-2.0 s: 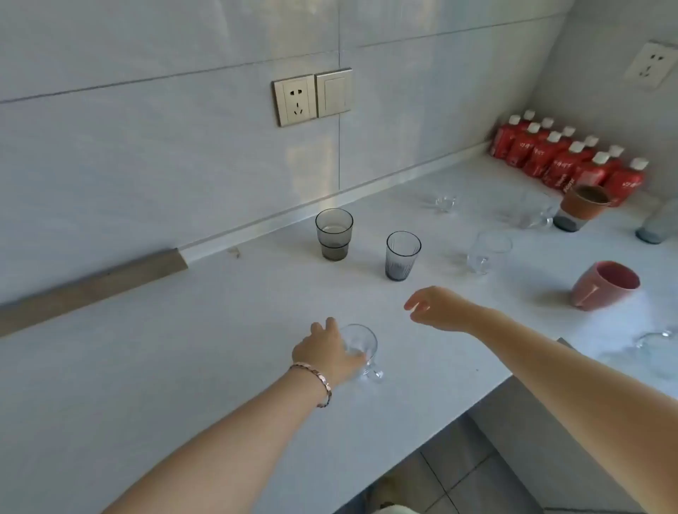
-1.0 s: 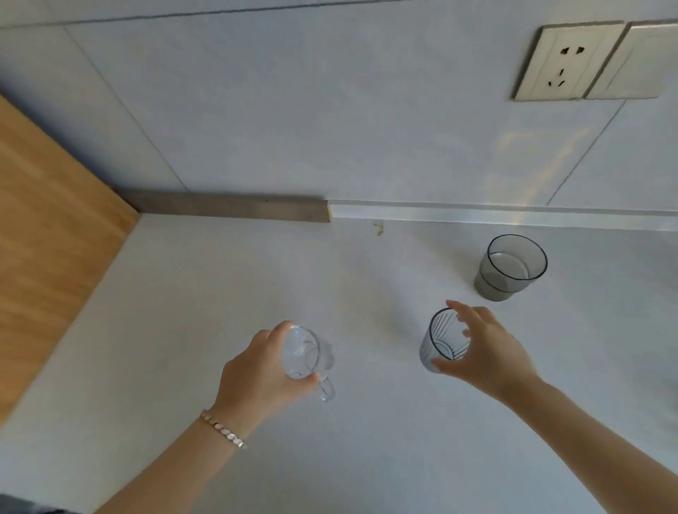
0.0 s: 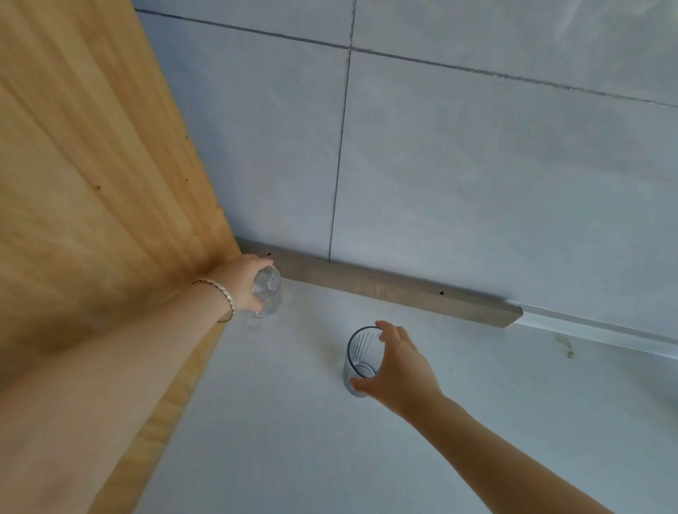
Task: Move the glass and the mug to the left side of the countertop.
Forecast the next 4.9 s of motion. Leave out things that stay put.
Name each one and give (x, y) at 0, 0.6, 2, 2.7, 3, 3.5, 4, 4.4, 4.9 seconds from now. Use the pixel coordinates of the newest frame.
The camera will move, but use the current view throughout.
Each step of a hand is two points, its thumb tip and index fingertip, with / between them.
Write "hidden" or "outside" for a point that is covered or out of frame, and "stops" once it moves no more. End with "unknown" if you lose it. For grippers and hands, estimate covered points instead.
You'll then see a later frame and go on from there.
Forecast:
small clear glass mug: (266, 288) (263, 283) hidden hidden (253, 280) stops
ribbed gray glass: (364, 360) (301, 285) stops
smoky stepped glass: hidden hidden outside outside outside (379, 372) (367, 301) (367, 302) (352, 290)
clear glass mug: outside outside outside outside outside (553, 486) (466, 412) (415, 319) (414, 312)
left hand: (260, 308)/(269, 260) (255, 296)/(268, 252) outside outside outside (420, 412)/(422, 351) (384, 317)/(392, 274) (382, 318)/(394, 274) (390, 347)/(395, 297)
right hand: (348, 378)/(374, 316) (304, 321)/(335, 271) outside outside outside outside/(547, 432) (449, 432)/(464, 364) (404, 336)/(423, 290) (451, 394)/(453, 359)

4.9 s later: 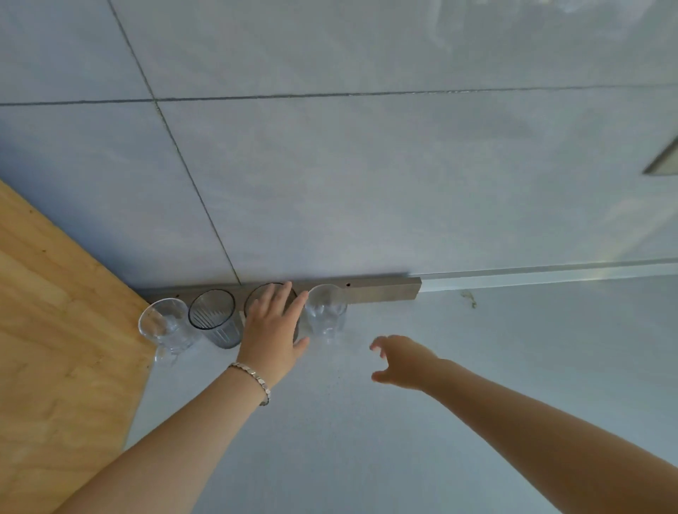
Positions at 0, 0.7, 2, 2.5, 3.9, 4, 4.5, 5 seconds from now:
pink ceramic mug: outside outside outside outside (525, 499) (481, 446) (381, 310) (376, 310)
clear glass mug: outside outside outside outside outside outside (319, 463) (212, 472)
left hand: (304, 349)/(300, 302) outside outside outside outside/(366, 506) outside/(347, 478) (327, 472)/(289, 400) (231, 488)/(210, 414)
right hand: (370, 374)/(371, 342) outside outside outside outside/(499, 444) (480, 480)/(464, 399) (377, 327)/(377, 292) (382, 361)/(378, 335)

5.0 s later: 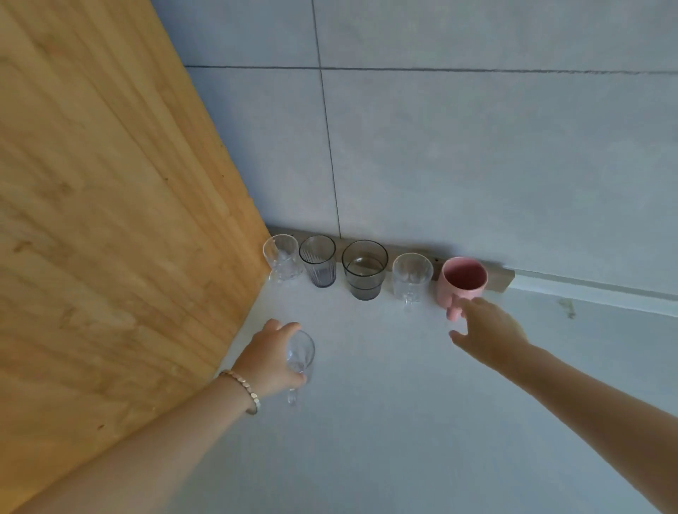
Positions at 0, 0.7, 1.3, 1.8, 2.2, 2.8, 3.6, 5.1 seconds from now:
clear glass mug: (299, 356) (268, 302) (255, 302) stops
clear glass mug: outside outside outside outside outside outside outside (338, 417)
left hand: (305, 380)/(299, 326) (251, 317)/(272, 280) (505, 450)/(501, 440) outside outside outside outside (359, 454)/(332, 372)
right hand: (450, 330)/(452, 308) (398, 395)/(401, 382) outside unknown

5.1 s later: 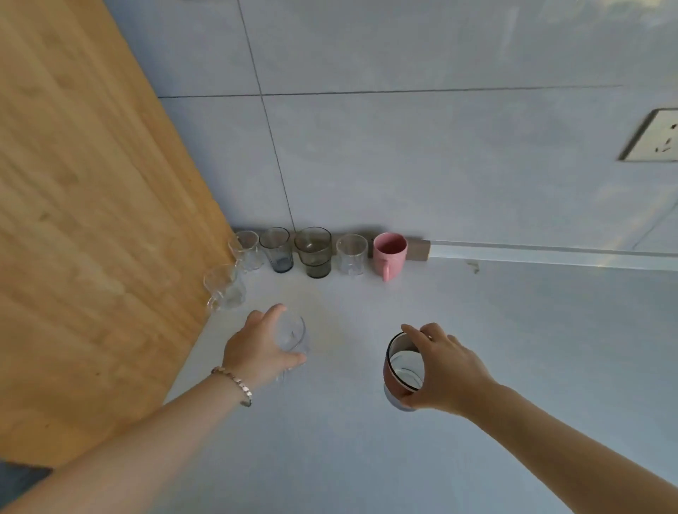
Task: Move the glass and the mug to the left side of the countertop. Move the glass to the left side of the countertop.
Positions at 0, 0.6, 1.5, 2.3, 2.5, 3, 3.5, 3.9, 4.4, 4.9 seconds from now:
clear glass mug: (291, 335) (272, 283) (262, 285) stops
glass with orange sleeve: (405, 371) (338, 317) (304, 282) stops
left hand: (308, 355)/(285, 306) (279, 295)/(270, 264) (283, 294)/(281, 268) outside outside outside outside outside outside outside
right hand: (391, 388)/(398, 318) (317, 319)/(335, 275) (337, 316)/(345, 300) outside unknown

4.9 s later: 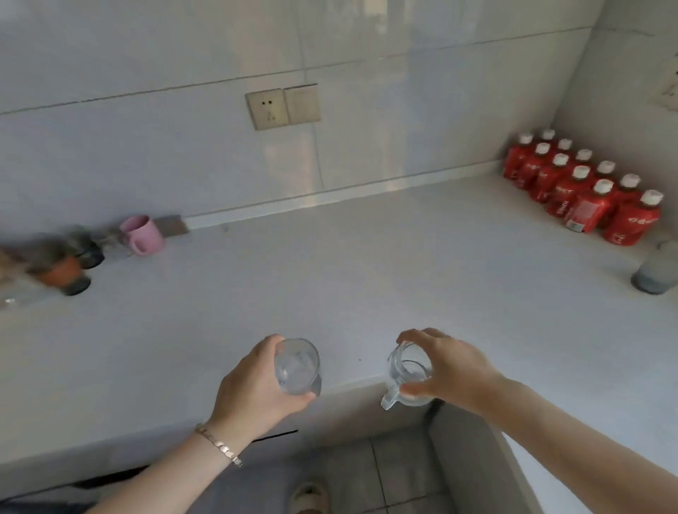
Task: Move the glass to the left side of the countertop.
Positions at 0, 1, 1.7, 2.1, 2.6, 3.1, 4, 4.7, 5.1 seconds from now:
glass mug with black logo: (410, 373) (110, 326) (93, 272) (93, 272) (93, 272) (98, 269) stops
faceted clear glass mug: (298, 368) outside (12, 330) (46, 329) (96, 319) (129, 271) stops
left hand: (320, 391)/(289, 334) outside (11, 325)/outside (37, 329)/(31, 323) (61, 287)/(61, 298) (89, 264)/(92, 249) (187, 302)/(198, 304) (470, 355)/(470, 355) (565, 319)/(564, 323)
right hand: (396, 382)/(390, 335) (90, 336)/(95, 310) (80, 277)/(79, 247) (63, 341)/(79, 310) (69, 331)/(101, 296) (110, 281)/(133, 251) (241, 346)/(263, 339) outside outside

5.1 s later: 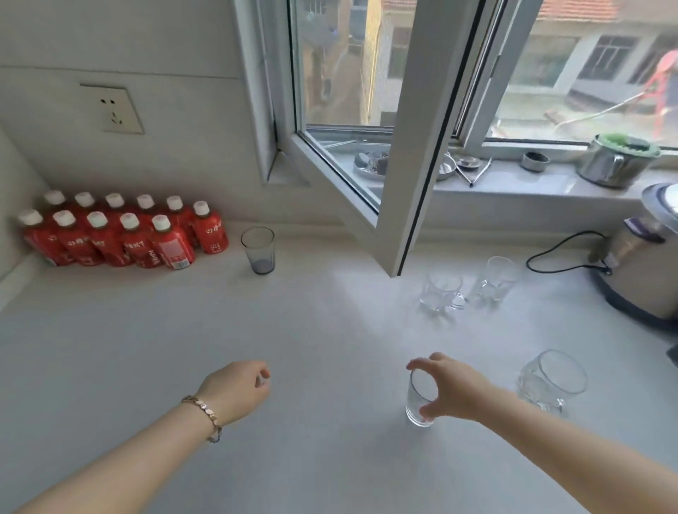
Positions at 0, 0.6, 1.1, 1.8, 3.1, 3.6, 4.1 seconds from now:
clear glass with red print: (423, 396) (319, 271) (330, 298) outside hidden hidden hidden
ribbed gray glass: (258, 250) (264, 249) (259, 301) outside hidden hidden hidden
left hand: (267, 374)/(269, 370) (270, 252)/(254, 223) (275, 302)/(254, 269) outside unknown
right hand: (421, 407)/(405, 362) (315, 276)/(313, 247) (324, 304)/(322, 271) outside unknown

